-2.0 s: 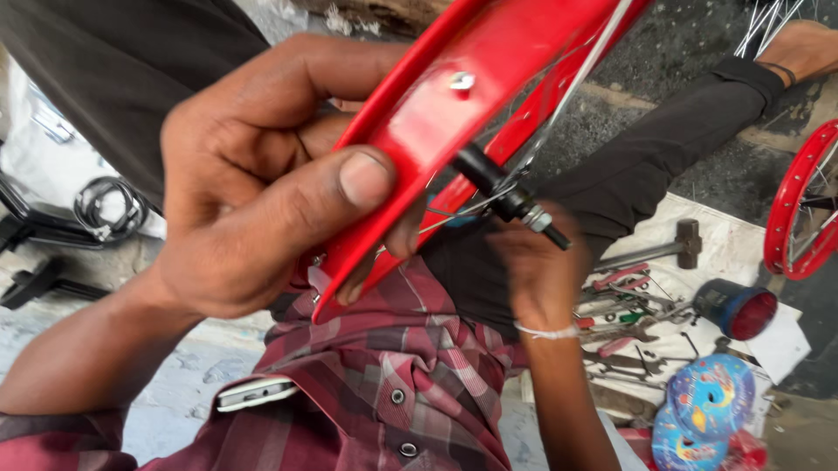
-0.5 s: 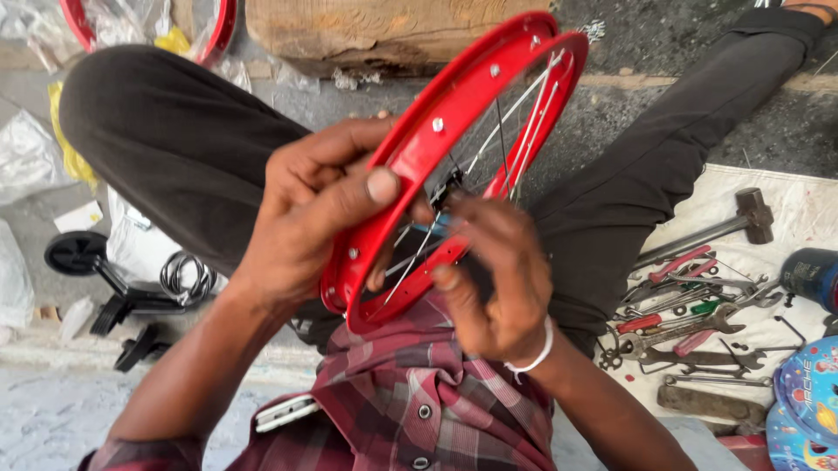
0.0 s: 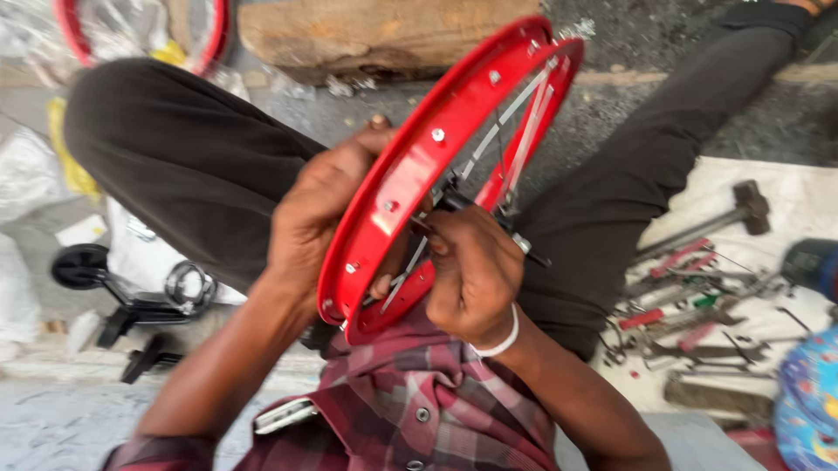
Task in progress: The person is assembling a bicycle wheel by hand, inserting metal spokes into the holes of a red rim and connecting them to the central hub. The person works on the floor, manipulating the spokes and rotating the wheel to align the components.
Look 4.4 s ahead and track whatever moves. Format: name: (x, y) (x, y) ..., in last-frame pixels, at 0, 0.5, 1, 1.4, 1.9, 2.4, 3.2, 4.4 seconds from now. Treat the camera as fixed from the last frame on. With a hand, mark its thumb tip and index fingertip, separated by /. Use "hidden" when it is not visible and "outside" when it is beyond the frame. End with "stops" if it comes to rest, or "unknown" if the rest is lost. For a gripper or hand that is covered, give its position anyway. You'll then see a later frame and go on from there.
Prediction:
red spoked bicycle wheel: (448, 183) (448, 192) (456, 202) (451, 198) (409, 190) (422, 194) (416, 204) (450, 167)
left hand: (380, 204)/(398, 167) (381, 172)/(438, 131) (391, 200)/(422, 150) (357, 196)/(414, 142) (325, 196)/(365, 129) (323, 202)/(375, 137) (313, 213)/(354, 164) (417, 267)/(430, 189)
right hand: (437, 231)/(429, 222) (424, 230)/(422, 228) (435, 233)/(433, 227) (413, 246)/(418, 241) (429, 249)/(432, 231) (427, 261)/(432, 243) (422, 258)/(431, 240) (475, 187)/(478, 174)

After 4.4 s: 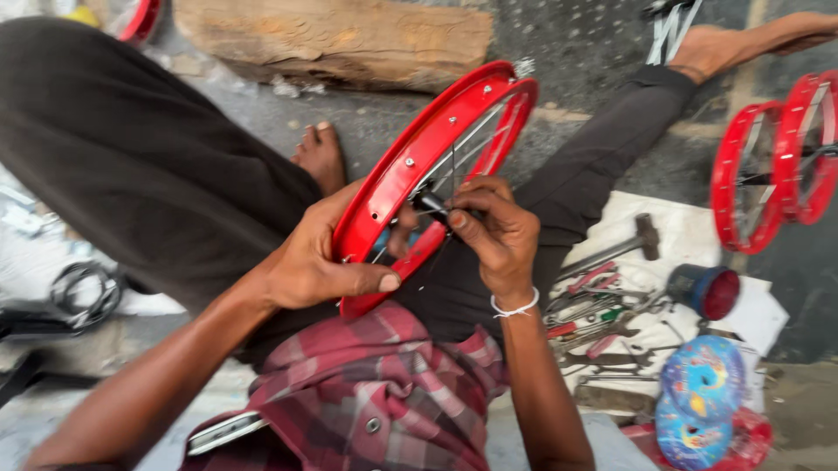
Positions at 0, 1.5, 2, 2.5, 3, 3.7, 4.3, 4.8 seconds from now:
red spoked bicycle wheel: (432, 190) outside (364, 13) (336, 34) (326, 39) (345, 16) (387, 39) (417, 55)
small silver spoke nipple: hidden hidden hidden (391, 20) (372, 24) (381, 3) hidden hidden
left hand: (398, 283)/(414, 208) (411, 86)/(408, 34) (412, 83)/(403, 34) (408, 87)/(395, 30) (401, 78)/(395, 23) (426, 57)/outside outside outside
right hand: (450, 211)/(451, 199) (485, 117)/(491, 111) (549, 29)/(540, 28) (400, 8)/outside (383, 9)/outside outside (381, 8)/(372, 8) (366, 12)/(342, 4)

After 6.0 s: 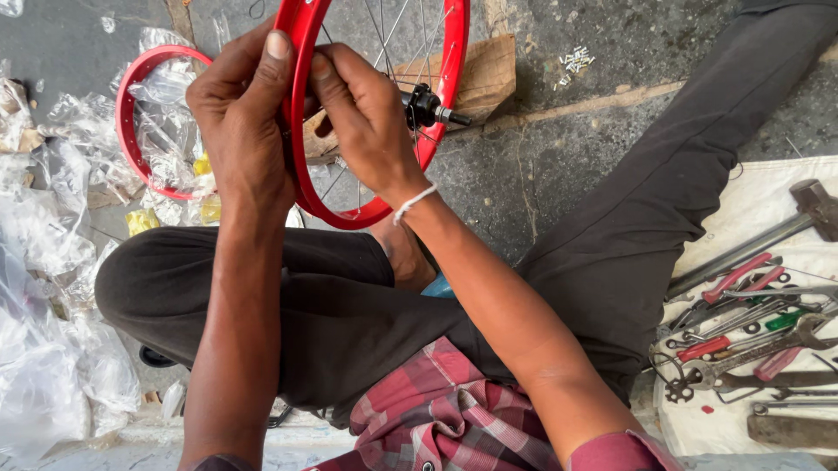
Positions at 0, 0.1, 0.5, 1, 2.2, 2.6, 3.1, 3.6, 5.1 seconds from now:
red spoked bicycle wheel: (375, 92) (374, 90) (374, 92) (360, 65) (367, 84) (375, 49) (364, 47) (374, 51) (335, 21)
left hand: (275, 39)/(290, 14) (275, 41)/(287, 16) (282, 46)/(289, 17) (294, 37)/(322, 52) (363, 60)/(337, 30) (401, 93)/(357, 21) (409, 83)/(368, 21) (409, 92)/(383, 16) (374, 121)/(344, 35)
right hand: (315, 62)/(295, 64) (309, 71)/(304, 66) (314, 83)/(313, 74) (462, 62)/(470, 54) (440, 127)/(431, 124) (420, 81)/(424, 74) (432, 101)/(439, 82) (422, 63)/(425, 46) (560, 107)/(564, 104)

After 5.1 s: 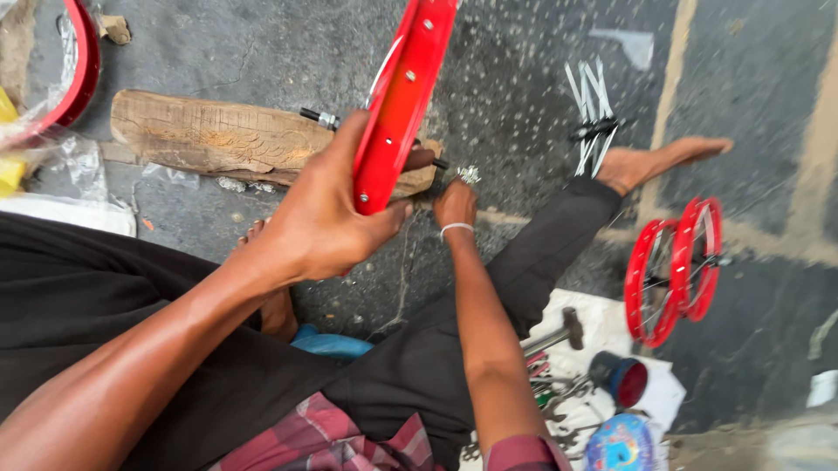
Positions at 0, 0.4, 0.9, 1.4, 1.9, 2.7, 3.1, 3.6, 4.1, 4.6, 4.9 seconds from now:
red spoked bicycle wheel: (399, 111) (372, 121) (346, 130) (352, 131) (361, 132) (314, 275) (344, 308) (375, 306) stops
small silver spoke nipple: hidden (503, 100) (389, 141) (392, 148) (397, 150) hidden hidden hidden hidden hidden hidden
left hand: (403, 212)/(397, 124) (403, 212)/(392, 123) (392, 207)/(389, 123) (398, 203)/(401, 140) (394, 203)/(403, 140) (319, 237)/(340, 262) (297, 237)/(331, 225) (313, 291)/(360, 254) (317, 293)/(368, 255) (315, 294)/(358, 239) (325, 290)/(364, 237)
right hand: (446, 196)/(448, 193) (518, 109)/(511, 100) (403, 143)/(393, 85) (399, 151)/(415, 145) (403, 141)/(416, 137) (358, 298)/(357, 273) (364, 311)/(355, 308) (374, 338)/(366, 312) (372, 341)/(365, 316) (375, 339)/(369, 311) (372, 331)/(368, 307)

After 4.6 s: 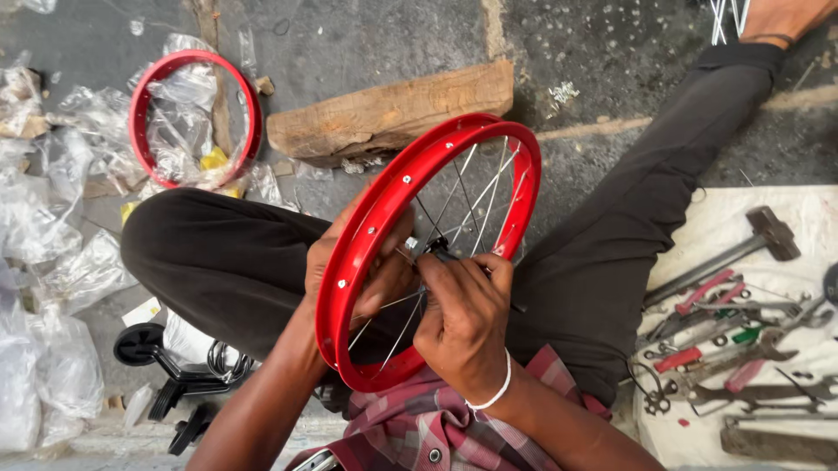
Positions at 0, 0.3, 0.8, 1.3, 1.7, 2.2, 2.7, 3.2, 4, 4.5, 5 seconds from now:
red spoked bicycle wheel: (429, 249) (428, 248) (430, 246) (435, 234) (416, 131) (398, 48) (381, 69) (364, 100) (368, 111) (372, 106) (372, 101)
small silver spoke nipple: hidden hidden hidden hidden hidden hidden (460, 23) (390, 85) (387, 88) (397, 81) (394, 77)
left hand: (354, 240)/(392, 187) (361, 235)/(397, 184) (360, 245)/(390, 187) (375, 245)/(400, 233) (426, 213)/(412, 136) (419, 129)/(405, 64) (422, 133)/(412, 90) (425, 139)/(413, 77) (431, 125)/(421, 87) stops
right hand: (442, 286)/(422, 256) (439, 279)/(422, 254) (437, 273)/(425, 254) (453, 225)/(439, 220) (533, 118)/(539, 113) (564, 139)/(565, 122) (483, 19)/(473, 11) (396, 79)/(377, 31) (387, 92)/(392, 72) (398, 88)/(409, 71) (397, 82)/(403, 67)

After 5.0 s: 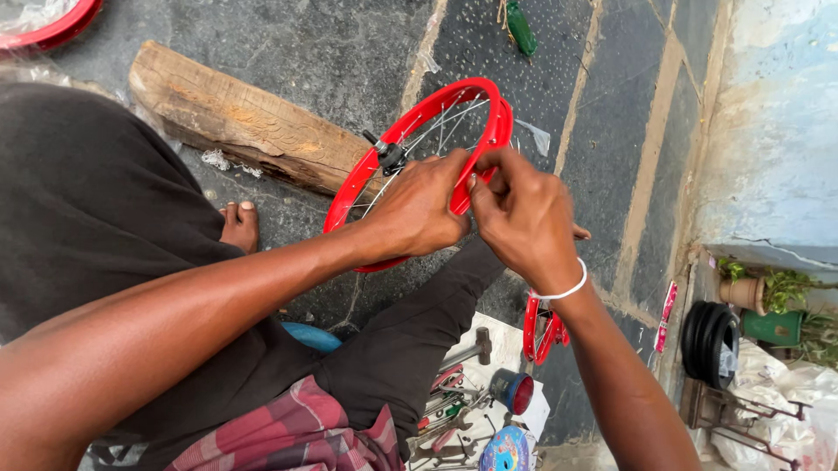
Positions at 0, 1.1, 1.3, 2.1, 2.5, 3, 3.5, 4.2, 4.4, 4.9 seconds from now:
red spoked bicycle wheel: (419, 167) (450, 176) (442, 173) (442, 166) (444, 169) (458, 170) (453, 156) (459, 161) (456, 164) (449, 165)
wooden block: (264, 123) (264, 123) (264, 123) (264, 123) (264, 123) (264, 123) (264, 123) (288, 102) (275, 100) (279, 116)
left hand: (459, 216)/(461, 181) (455, 156)/(448, 122) (422, 143)/(419, 122) (428, 137)/(421, 115) (430, 138)/(422, 115) (475, 136)/(462, 111) (470, 116)/(460, 113) (481, 123)/(451, 130) (483, 126)/(459, 129) (470, 123)/(456, 120)
right hand: (479, 183)/(483, 174) (506, 157)/(497, 164) (444, 168)/(432, 157) (409, 148)/(389, 145) (411, 159)/(410, 142) (441, 168)/(452, 143) (344, 238)/(342, 237) (355, 189)/(383, 146) (357, 188)/(375, 145) (354, 221)/(389, 194)

